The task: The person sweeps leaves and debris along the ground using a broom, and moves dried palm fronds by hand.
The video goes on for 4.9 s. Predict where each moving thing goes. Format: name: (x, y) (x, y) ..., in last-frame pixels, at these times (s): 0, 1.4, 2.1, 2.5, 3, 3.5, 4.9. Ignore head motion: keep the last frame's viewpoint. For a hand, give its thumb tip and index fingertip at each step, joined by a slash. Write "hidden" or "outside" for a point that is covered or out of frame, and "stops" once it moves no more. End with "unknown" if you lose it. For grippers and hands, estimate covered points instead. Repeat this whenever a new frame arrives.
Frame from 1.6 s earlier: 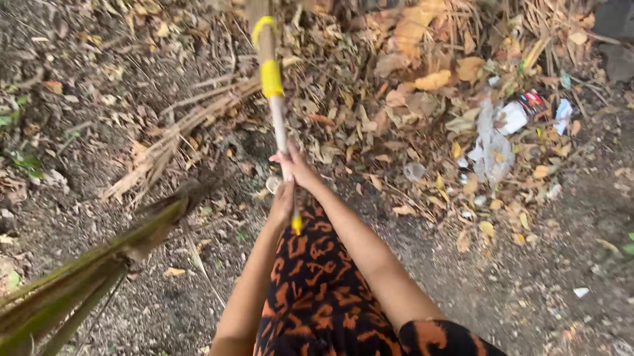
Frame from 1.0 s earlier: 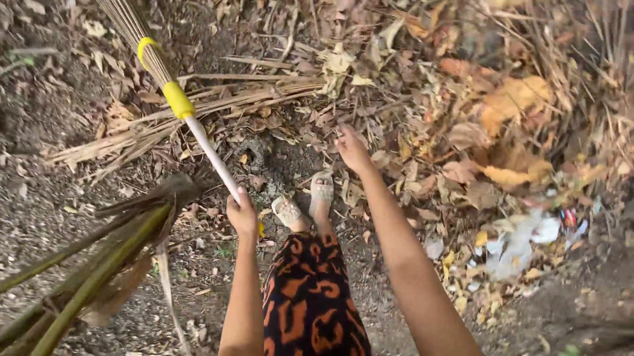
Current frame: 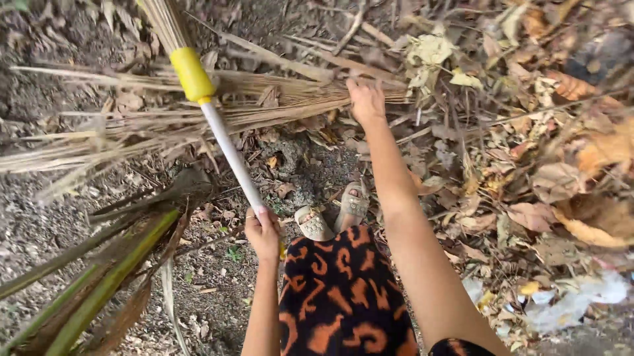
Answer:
stick broom with white and yellow handle: (194, 79) outside outside outside outside outside (406, 300)
dried palm frond: (233, 111) outside (523, 225) stops
left hand: (263, 207)/(269, 211) outside outside outside outside outside outside/(110, 352)
right hand: (356, 100)/(351, 86) outside outside outside outside outside outside

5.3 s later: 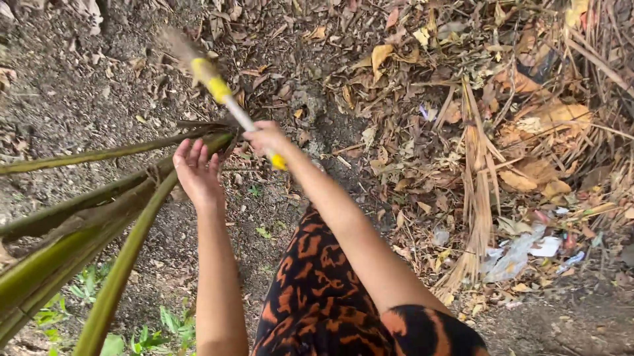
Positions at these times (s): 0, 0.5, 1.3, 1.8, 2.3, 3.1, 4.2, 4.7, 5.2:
stick broom with white and yellow handle: (218, 89) (359, 123) (487, 195) (448, 106) outside outside outside outside outside
left hand: (176, 154)/(189, 141) (216, 156)/(228, 143) (274, 137)/(288, 127) (251, 107)/(264, 97) (205, 26)/(215, 25) outside outside outside outside
right hand: (242, 135)/(243, 132) (341, 210)/(350, 187) (484, 245)/(479, 241) (433, 211)/(434, 211) (290, 2)/(288, 9) outside outside outside outside

